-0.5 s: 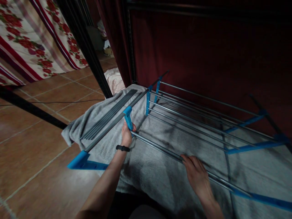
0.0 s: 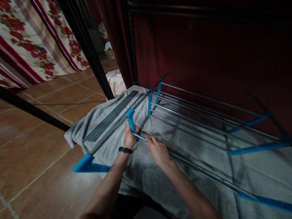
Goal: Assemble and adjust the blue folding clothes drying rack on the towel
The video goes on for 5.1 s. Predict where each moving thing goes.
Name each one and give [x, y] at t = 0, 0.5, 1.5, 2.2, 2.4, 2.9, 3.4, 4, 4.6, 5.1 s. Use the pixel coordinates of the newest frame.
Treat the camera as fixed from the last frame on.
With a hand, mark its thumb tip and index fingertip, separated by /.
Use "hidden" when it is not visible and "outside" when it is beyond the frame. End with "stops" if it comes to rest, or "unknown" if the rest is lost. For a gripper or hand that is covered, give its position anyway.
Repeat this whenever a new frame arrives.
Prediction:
right hand: [149, 145]/[145, 137] [152, 144]/[143, 135] [134, 135]/[135, 131] [133, 133]/[134, 132] [134, 134]/[134, 132] [136, 135]/[135, 131] [136, 135]/[135, 132] [136, 135]/[136, 134] [135, 135]/[136, 132] [133, 135]/[136, 135]

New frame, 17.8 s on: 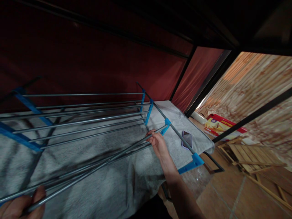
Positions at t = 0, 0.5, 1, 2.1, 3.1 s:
gray metal rod: [109, 161] [106, 155] [87, 161] [97, 150] [101, 148]
right hand: [152, 132]/[151, 133] [153, 131]/[152, 132] [140, 146]/[138, 147] [118, 148]/[118, 142] [118, 147]/[119, 143]

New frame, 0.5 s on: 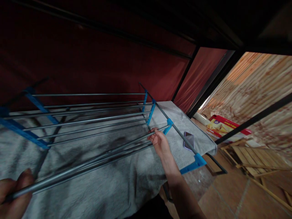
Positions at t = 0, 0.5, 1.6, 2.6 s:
gray metal rod: [109, 153] [92, 158] [102, 148] [105, 146]
right hand: [155, 131]/[154, 132] [143, 145]/[140, 146] [121, 147]/[121, 140] [121, 146]/[122, 142]

